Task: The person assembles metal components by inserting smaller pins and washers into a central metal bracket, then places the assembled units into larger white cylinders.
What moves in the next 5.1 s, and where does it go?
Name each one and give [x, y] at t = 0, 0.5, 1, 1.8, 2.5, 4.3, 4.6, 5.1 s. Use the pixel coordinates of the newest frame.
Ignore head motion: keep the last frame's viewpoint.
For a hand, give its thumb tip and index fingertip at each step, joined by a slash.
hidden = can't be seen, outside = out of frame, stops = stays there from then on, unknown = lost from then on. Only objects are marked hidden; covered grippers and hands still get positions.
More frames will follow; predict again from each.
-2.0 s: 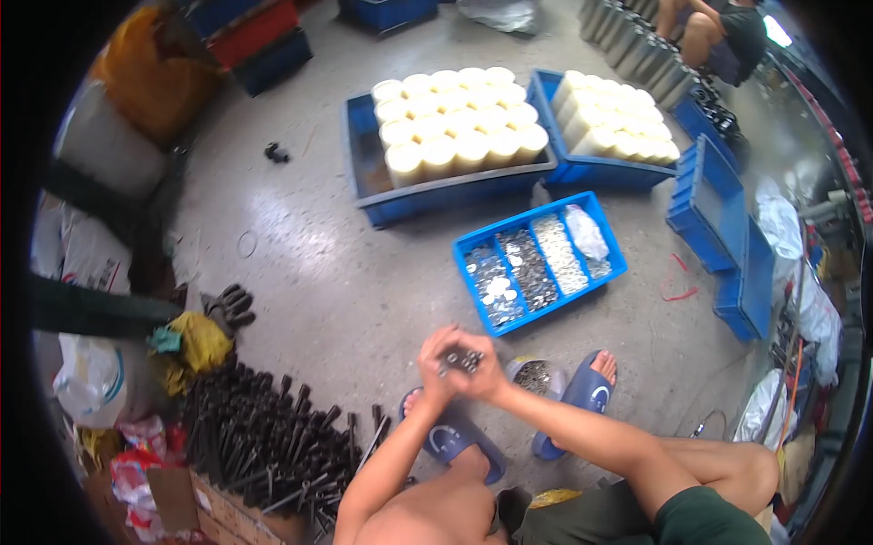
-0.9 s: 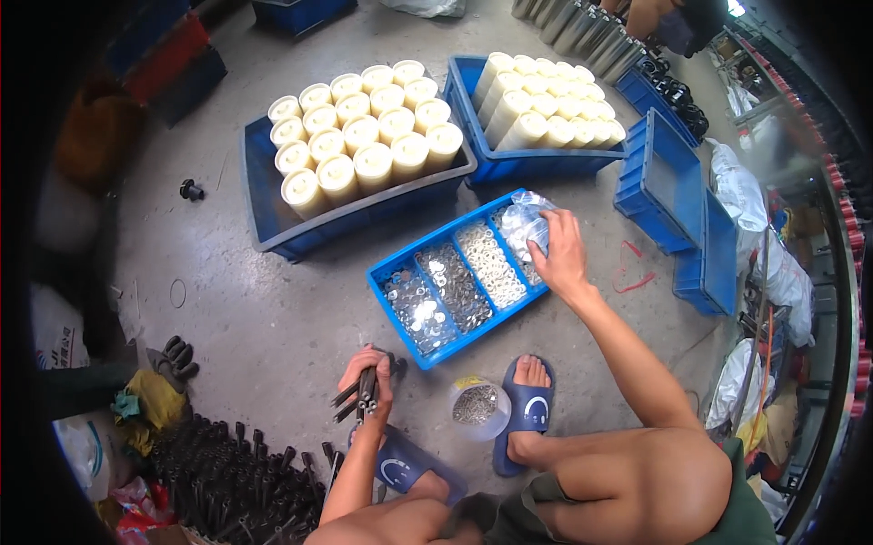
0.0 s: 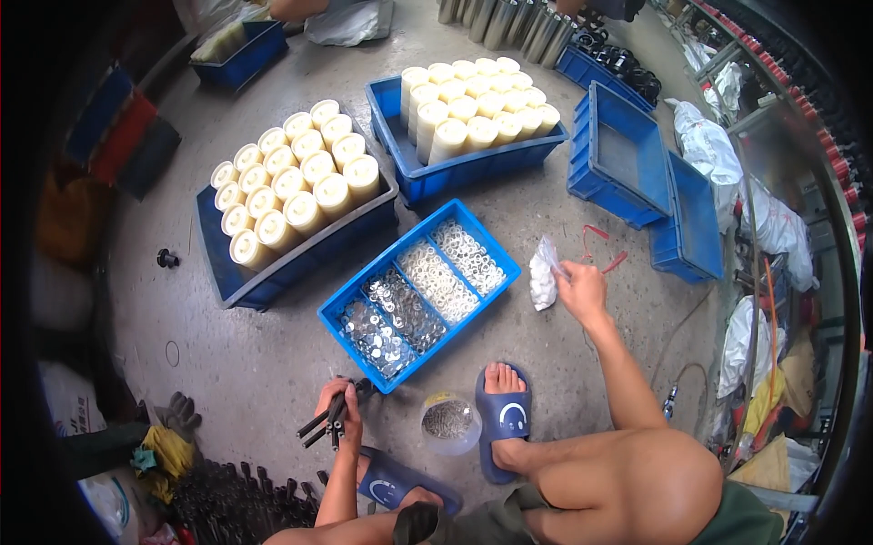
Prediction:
right hand: [558, 270]/[565, 268] [454, 257]/[446, 244] [481, 284]/[477, 281] [471, 264]/[466, 255] [436, 270]/[431, 262] [483, 275]/[478, 265] [458, 276]/[456, 267] [465, 262]/[454, 257]

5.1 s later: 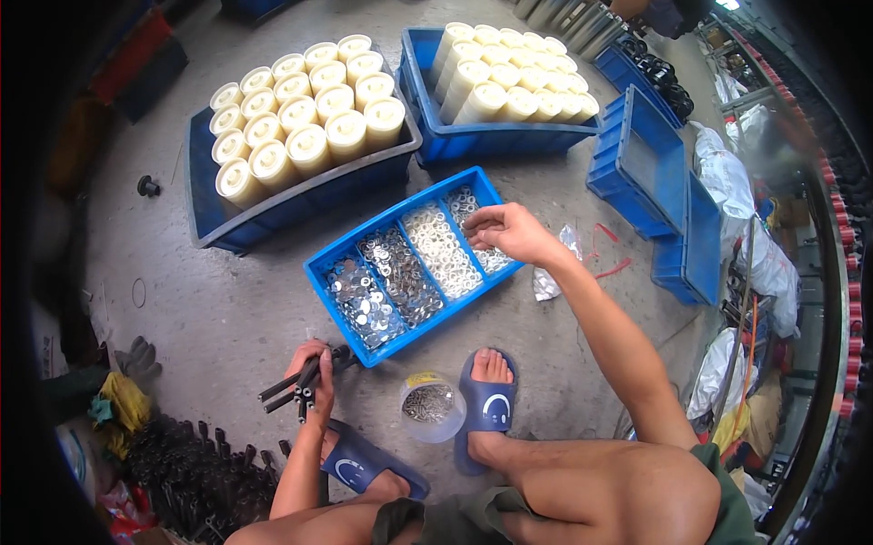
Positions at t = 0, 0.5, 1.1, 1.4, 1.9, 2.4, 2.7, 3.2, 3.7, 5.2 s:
bundle of black metal rods: [304, 381] [304, 378] [305, 378] [304, 380] [300, 379] [300, 379] [304, 380] [303, 374] [301, 370] [353, 410]
left hand: [326, 352]/[325, 354] [326, 351]/[323, 354] [326, 351]/[324, 352] [322, 353]/[321, 353] [324, 351]/[322, 354] [323, 352]/[320, 353] [326, 352]/[322, 354] [324, 348]/[321, 348] [324, 358]/[326, 368] [357, 380]/[349, 390]
right hand: [476, 236]/[464, 228] [444, 263]/[448, 257] [451, 251]/[451, 247] [507, 315]/[507, 310] [507, 263]/[505, 254] [491, 268]/[480, 263] [485, 277]/[492, 272] [454, 224]/[469, 237] [442, 239]/[451, 240] [375, 413]/[373, 405]

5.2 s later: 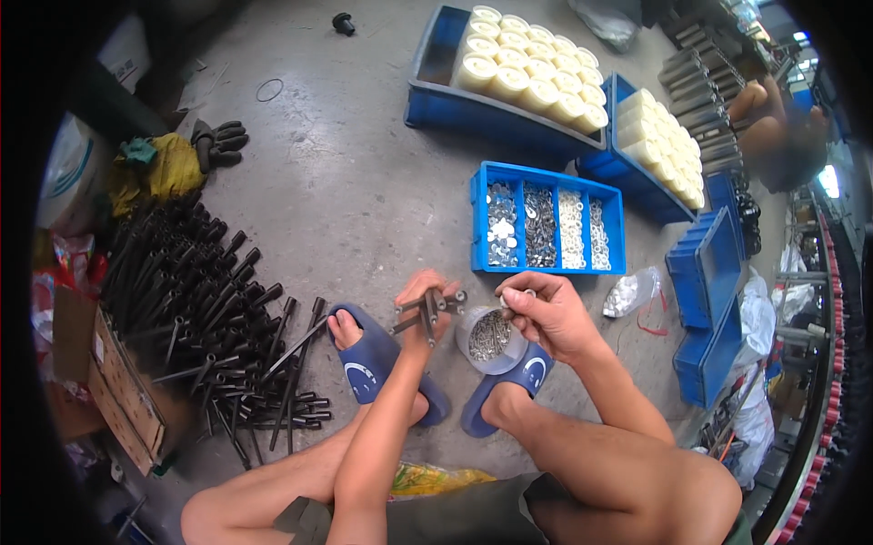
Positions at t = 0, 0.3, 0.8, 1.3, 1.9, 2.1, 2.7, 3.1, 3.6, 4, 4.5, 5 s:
bundle of black metal rods: [430, 307] [434, 302] [438, 303] [442, 306] [436, 311] [437, 309] [440, 311] [442, 312] [456, 302] [456, 298] [459, 294] [452, 298]
small white washer: [528, 294] [506, 285] [513, 287] [540, 263] [517, 255] [516, 260] [516, 276] [471, 287] hidden hidden hidden hidden
left hand: [454, 281]/[442, 286] [453, 286]/[439, 288] [457, 287]/[441, 289] [463, 290]/[446, 291] [458, 290]/[445, 293] [457, 288]/[445, 292] [459, 289]/[447, 295] [463, 291]/[450, 295] [466, 288]/[454, 295] [469, 286]/[456, 290] [476, 288]/[454, 289] [468, 284]/[453, 292]
right hand: [507, 293]/[497, 292] [478, 287]/[473, 283] [478, 300]/[486, 297] [515, 266]/[503, 260] [481, 282]/[484, 275] [481, 281]/[486, 271] [518, 275]/[500, 270] [481, 299]/[481, 289] [519, 266]/[505, 263] [477, 308]/[486, 301] [470, 300]/[493, 277] [589, 213]/[590, 212]

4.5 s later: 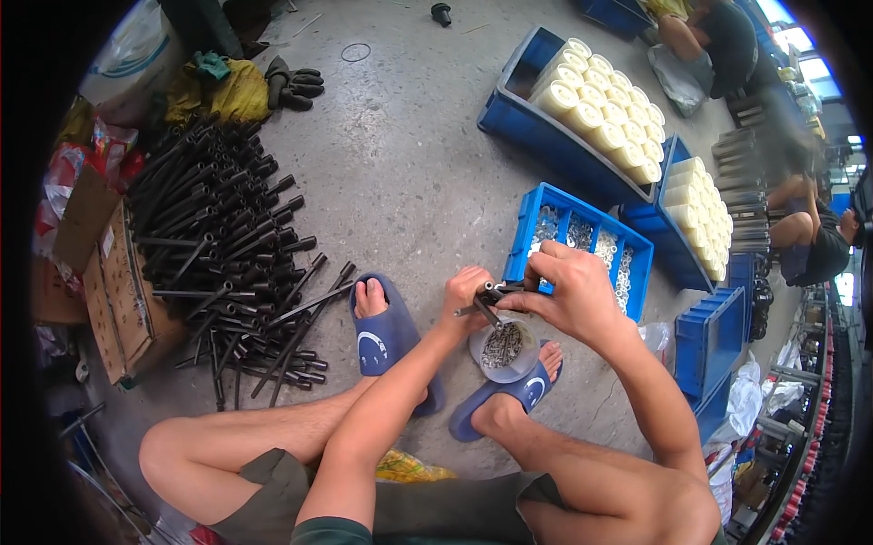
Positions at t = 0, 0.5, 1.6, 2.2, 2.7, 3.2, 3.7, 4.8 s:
left hand: [506, 295]/[485, 291] [499, 290]/[484, 294] [501, 292]/[494, 288] [512, 300]/[488, 290] [508, 296]/[490, 289] [500, 295]/[486, 292] [497, 289]/[486, 290] [509, 291]/[500, 280]
right hand: [510, 301]/[536, 286] [624, 255]/[625, 255] [495, 281]/[507, 266] [507, 324]/[511, 311] [503, 329]/[521, 311] [499, 326]/[538, 324] [608, 279]/[604, 279] [468, 312]/[453, 284]

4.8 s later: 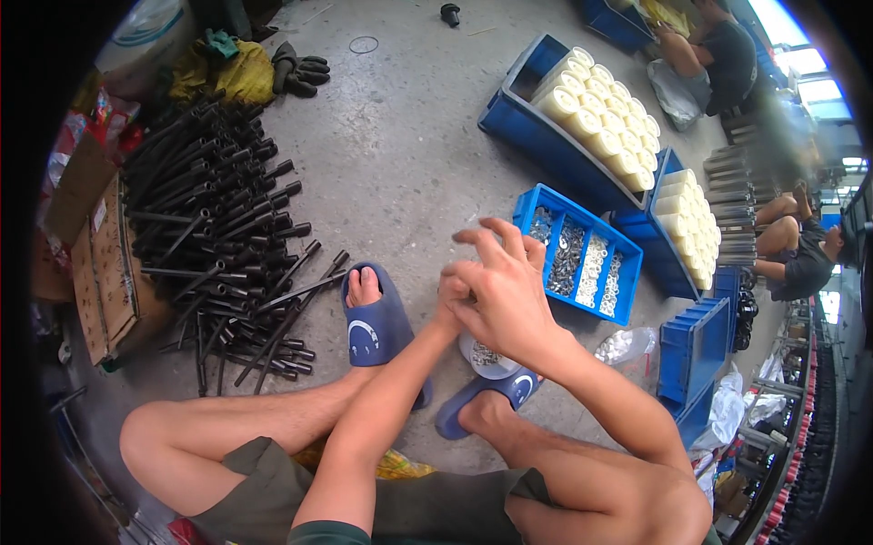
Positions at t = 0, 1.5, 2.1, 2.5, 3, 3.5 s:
bundle of black metal rods: hidden [443, 285] [451, 287] [455, 292] stops
left hand: [502, 288]/[494, 277] [466, 276]/[460, 279] [472, 282]/[465, 278] stops
right hand: [464, 305]/[451, 275] [627, 262]/[629, 259] [574, 274]/[579, 264] [567, 272]/[568, 268] [555, 294]/[560, 291] [523, 287]/[523, 266]

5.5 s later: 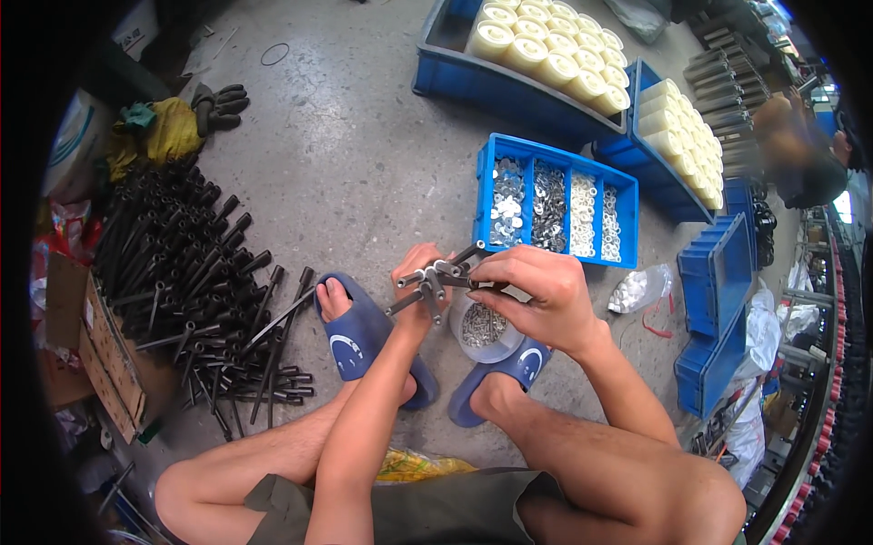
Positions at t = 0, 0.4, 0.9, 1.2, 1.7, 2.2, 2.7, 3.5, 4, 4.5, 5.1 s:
right hand: [480, 294]/[478, 277] [479, 295]/[474, 280] [483, 288]/[476, 268] [556, 233]/[560, 222] [567, 229]/[569, 223] [511, 247]/[514, 238] [473, 284]/[471, 275] [468, 286]/[476, 279] [478, 295]/[465, 283] [471, 300]/[457, 290] [479, 281]/[467, 258]

